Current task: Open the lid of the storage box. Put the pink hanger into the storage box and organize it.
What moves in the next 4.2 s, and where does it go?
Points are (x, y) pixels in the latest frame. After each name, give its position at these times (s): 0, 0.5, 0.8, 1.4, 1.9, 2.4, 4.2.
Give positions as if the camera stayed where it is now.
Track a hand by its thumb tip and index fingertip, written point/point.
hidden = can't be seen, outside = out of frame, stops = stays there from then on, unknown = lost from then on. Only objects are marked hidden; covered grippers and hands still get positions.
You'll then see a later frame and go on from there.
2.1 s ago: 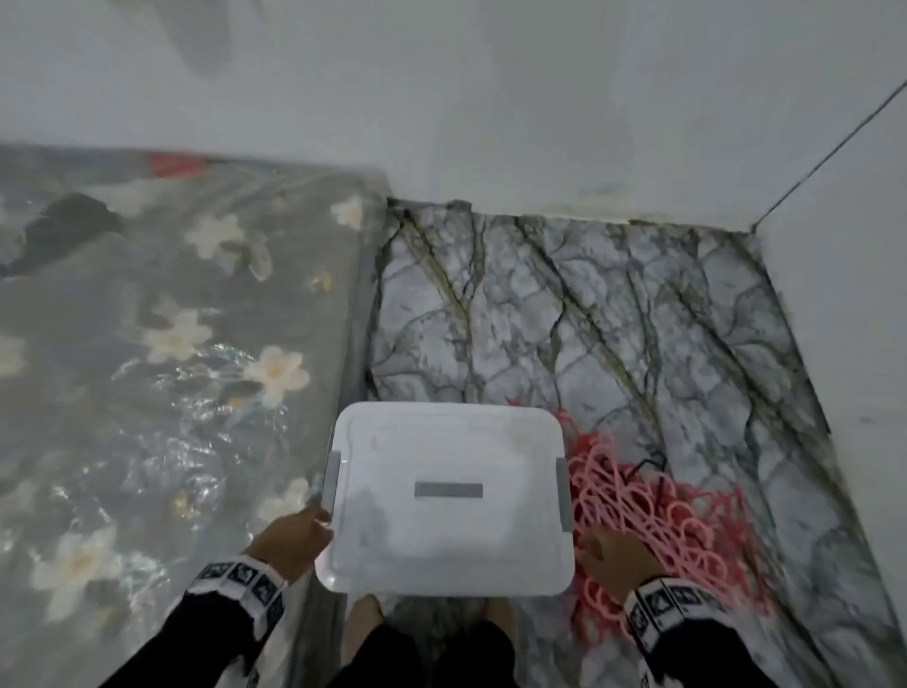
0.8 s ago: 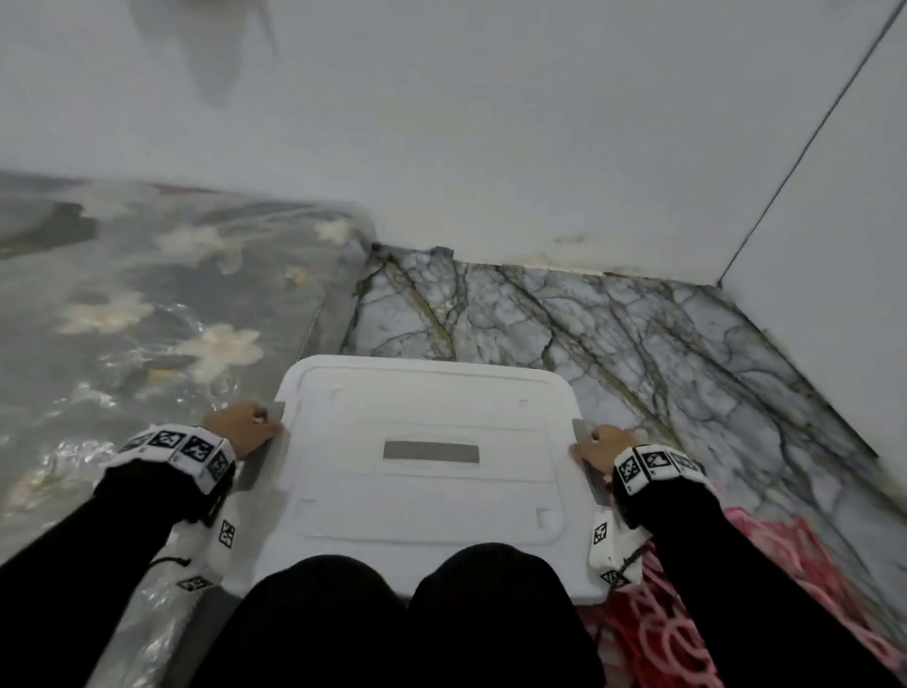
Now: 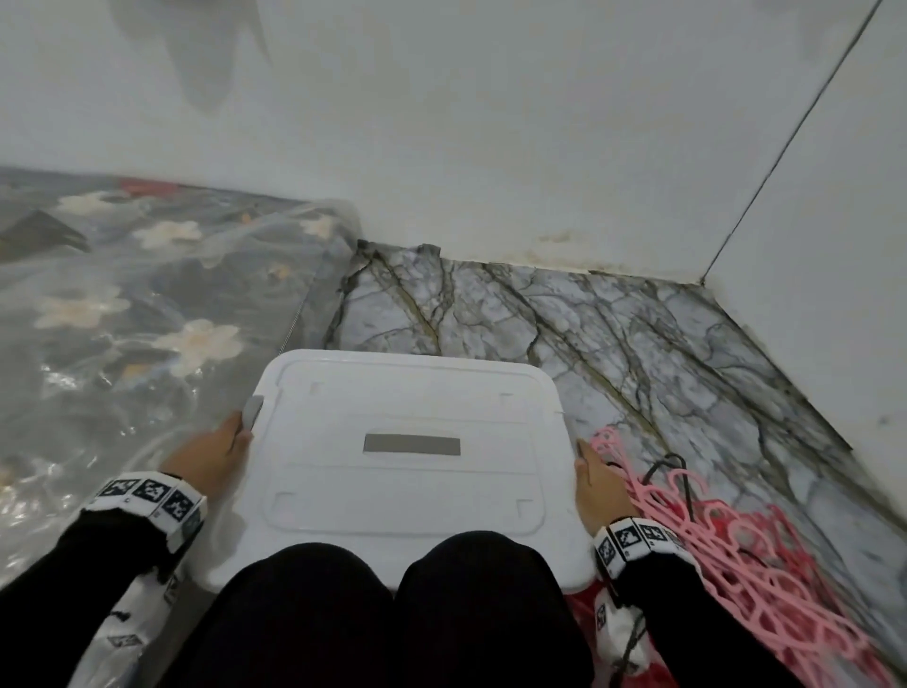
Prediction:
white storage box lid: (408, 458) (408, 458) (406, 456) (415, 347) (409, 366) (407, 371) (443, 378)
tangled bunch of pink hangers: (723, 560) (723, 560) (723, 560) (723, 560) (723, 560) (723, 560) (693, 564)
left hand: (244, 431)/(240, 416) (205, 439)/(197, 450) (232, 472)/(208, 504) (260, 298)/(254, 331) (294, 311)/(270, 360) (294, 315)/(266, 358) (666, 583)/(643, 540)
right hand: (578, 458)/(579, 435) (595, 463)/(602, 464) (576, 493)/(591, 497) (574, 331)/(580, 350) (529, 331)/(536, 356) (526, 335)/(535, 364) (706, 626)/(757, 583)

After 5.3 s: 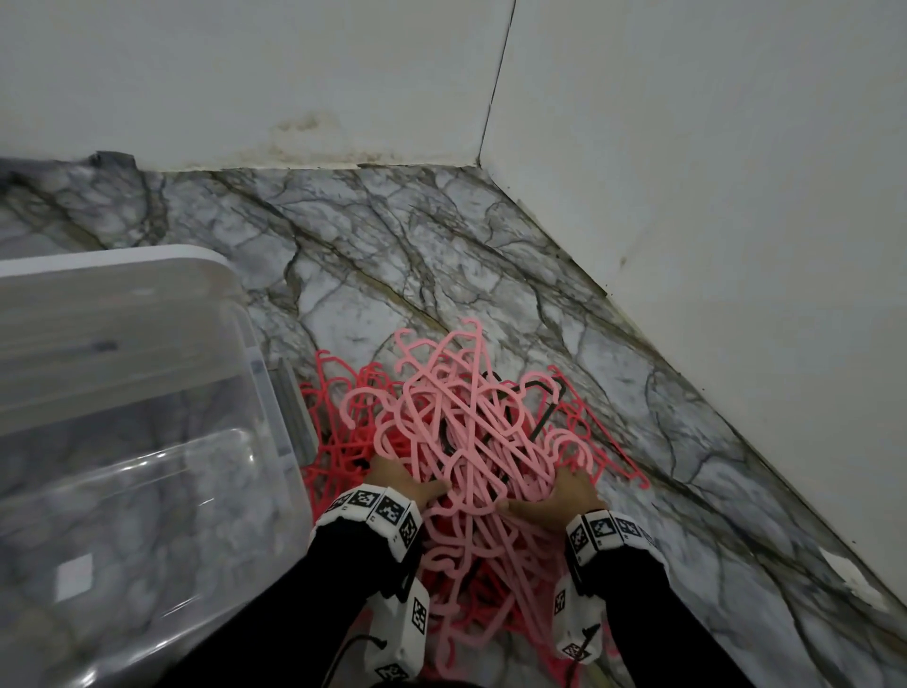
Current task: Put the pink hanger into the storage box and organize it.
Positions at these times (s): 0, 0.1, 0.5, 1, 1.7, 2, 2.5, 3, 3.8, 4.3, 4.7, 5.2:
tangled bunch of pink hangers: (475, 468) (476, 469) (488, 471) (493, 456) (503, 434) (518, 336) (136, 162) outside outside outside outside outside
left hand: (446, 479)/(391, 473) (449, 479)/(380, 465) (468, 470)/(379, 451) (461, 465)/(390, 447) (481, 450)/(407, 413) (484, 341)/(418, 344) (31, 142)/outside outside outside outside outside outside
right hand: (493, 502)/(551, 472) (497, 500)/(548, 478) (509, 507)/(545, 508) (506, 511)/(537, 493) (526, 495)/(555, 464) (545, 394)/(585, 363) (224, 247)/(324, 242) outside/(69, 337) (85, 599)/(134, 558) (52, 450)/(53, 437) outside outside

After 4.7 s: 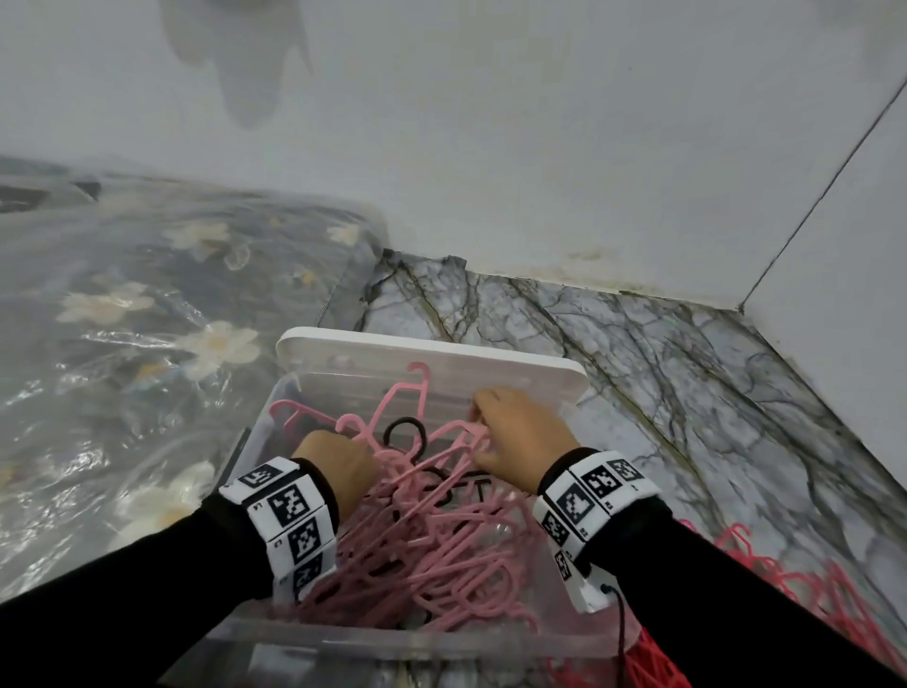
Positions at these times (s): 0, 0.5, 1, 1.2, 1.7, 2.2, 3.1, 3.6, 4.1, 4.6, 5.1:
tangled bunch of pink hangers: (422, 532) (412, 530) (403, 540) stops
aligned stack of pink hangers: hidden hidden (395, 381) (380, 387) (358, 381) (373, 378) (405, 385) (388, 383) (395, 381) (392, 332) (403, 348)
pink plastic hanger: hidden hidden hidden hidden (411, 527) (403, 480) (411, 388) hidden hidden hidden hidden
pink plastic hanger: hidden hidden hidden hidden hidden hidden hidden hidden hidden (406, 492) (427, 394)
left hand: (352, 464)/(353, 465) (414, 406)/(418, 356) (366, 352)/(363, 377) (362, 356)/(341, 376) (341, 337)/(323, 352) (345, 347)/(334, 365) (388, 358)/(371, 376) (382, 350)/(351, 361) (387, 338)/(357, 357) (368, 295)/(350, 307) (383, 339)/(365, 360)
right hand: (467, 444)/(469, 419) (464, 428)/(463, 441) (508, 372)/(506, 379) (484, 434)/(484, 442) (454, 515)/(448, 502) (458, 457)/(454, 462) (466, 393)/(472, 389) (384, 523)/(374, 524) (369, 537)/(361, 532) (420, 452)/(401, 455) (465, 387)/(466, 383)

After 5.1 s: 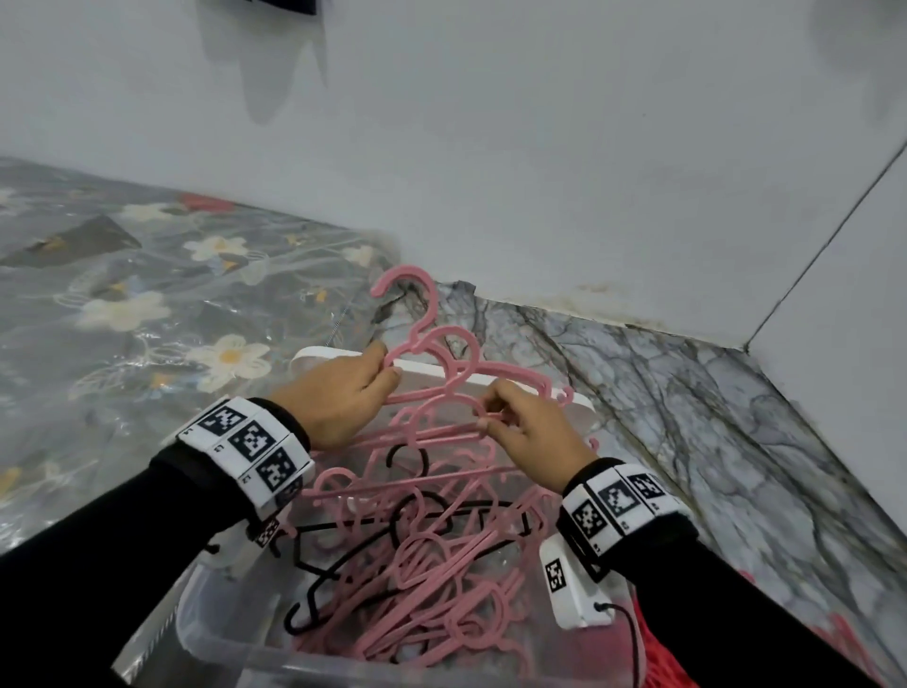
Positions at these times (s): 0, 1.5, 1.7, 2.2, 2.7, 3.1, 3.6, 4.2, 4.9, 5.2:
aligned stack of pink hangers: (418, 376) (434, 418) (435, 417) (432, 407) (429, 387) (431, 401) (430, 408) (437, 416) (435, 409) (437, 390)
pink plastic hanger: hidden (457, 587) (457, 587) (451, 555) (430, 494) (455, 415) hidden hidden hidden hidden
pink plastic hanger: hidden hidden hidden hidden hidden hidden hidden (460, 576) (452, 557) (444, 517)
left hand: (400, 366)/(380, 385) (425, 389)/(394, 396) (426, 389)/(396, 394) (422, 376)/(391, 382) (419, 364)/(387, 375) (437, 412)/(391, 399) (411, 390)/(382, 385) (419, 398)/(397, 391) (417, 391)/(392, 384) (421, 378)/(394, 375)
right hand: (477, 418)/(478, 414) (491, 582)/(486, 562) (491, 584)/(482, 559) (502, 530)/(489, 528) (501, 463)/(498, 463) (500, 408)/(504, 411) (506, 500)/(503, 506) (499, 594)/(499, 574) (498, 533)/(489, 530) (495, 485)/(493, 483)

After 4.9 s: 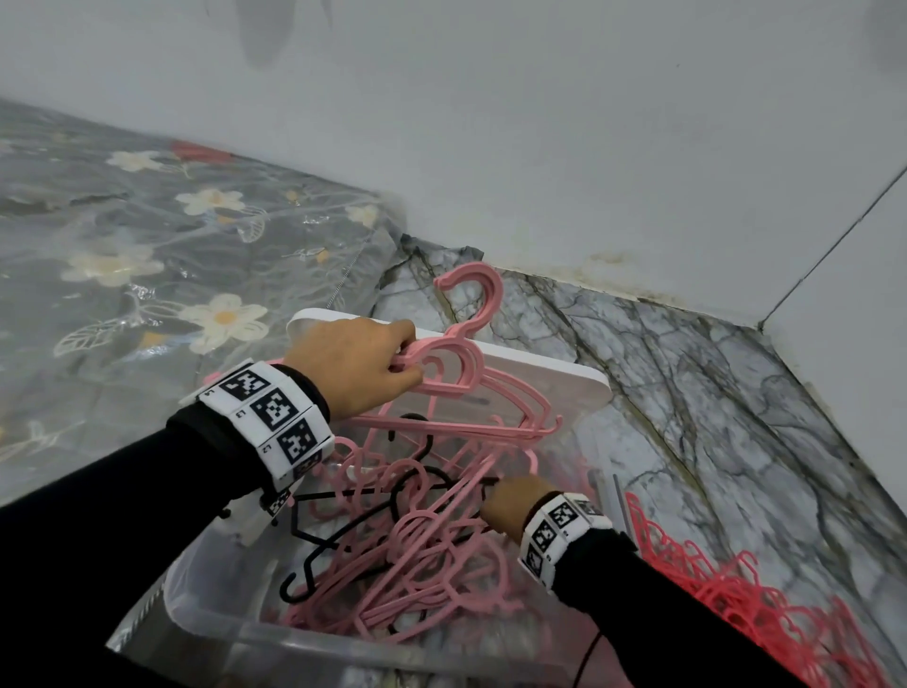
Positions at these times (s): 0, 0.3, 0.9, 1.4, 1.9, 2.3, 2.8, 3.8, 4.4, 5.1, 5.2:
aligned stack of pink hangers: (442, 380) (445, 360) (440, 368) (431, 359) (430, 363) (425, 359) (435, 366) (433, 373) (430, 375) (416, 346) (408, 340)
pink plastic hanger: (453, 532) (447, 493) (470, 381) hidden hidden hidden hidden hidden hidden hidden hidden
pink plastic hanger: hidden hidden hidden hidden (417, 531) (415, 511) (449, 427) hidden hidden hidden hidden
pink plastic hanger: hidden hidden hidden hidden hidden hidden hidden (423, 532) (424, 544) (417, 466) (420, 451)
left hand: (423, 360)/(396, 351) (428, 346)/(398, 342) (445, 372)/(389, 357) (415, 337)/(379, 343) (410, 346)/(389, 341) (422, 349)/(387, 337) (433, 367)/(390, 349) (426, 362)/(397, 345) (423, 363)/(398, 345) (408, 332)/(381, 322) (403, 326)/(373, 315)
right hand: (502, 509)/(492, 506) (503, 462)/(500, 459) (514, 376)/(517, 378) (479, 463)/(478, 464) (422, 490)/(404, 454) (423, 471)/(412, 470) (477, 357)/(473, 351) (473, 508)/(467, 508) (462, 533)/(467, 533) (494, 474)/(480, 471) (498, 456)/(482, 452)

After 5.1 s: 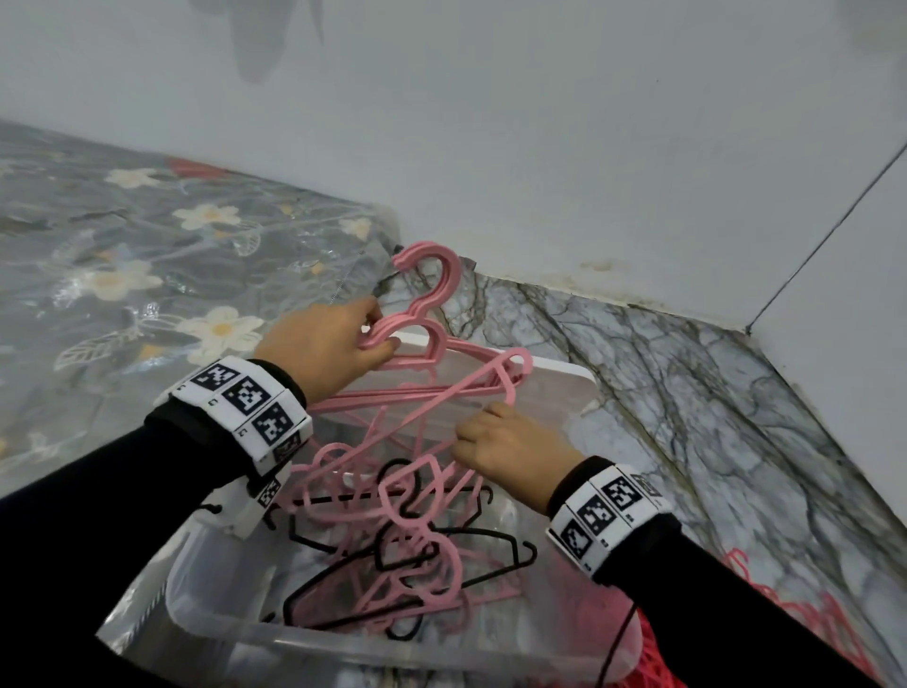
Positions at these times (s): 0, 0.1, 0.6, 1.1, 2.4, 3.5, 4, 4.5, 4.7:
aligned stack of pink hangers: (408, 352) (401, 347) (413, 351) (426, 380) (423, 374) (422, 392) (432, 382) stops
pink plastic hanger: (411, 468) (414, 453) (448, 391) (433, 384) hidden hidden hidden hidden hidden
black plastic hanger: (405, 556) (405, 556) (405, 556) (405, 556) (400, 543) (433, 393) (440, 382) (433, 372) (436, 376)
left hand: (400, 338)/(373, 329) (395, 333)/(367, 323) (413, 343)/(377, 336) (422, 366)/(394, 350) (428, 366)/(394, 347) (412, 382)/(392, 361) (430, 380)/(401, 353) (426, 364)/(392, 349) (426, 369)/(393, 351)
right hand: (485, 474)/(472, 471) (489, 457)/(473, 452) (517, 375)/(509, 375) (498, 377)/(506, 375) (443, 520)/(441, 515) (499, 437)/(526, 450) (470, 526)/(450, 505) (447, 544)/(438, 533) (436, 557)/(438, 542)

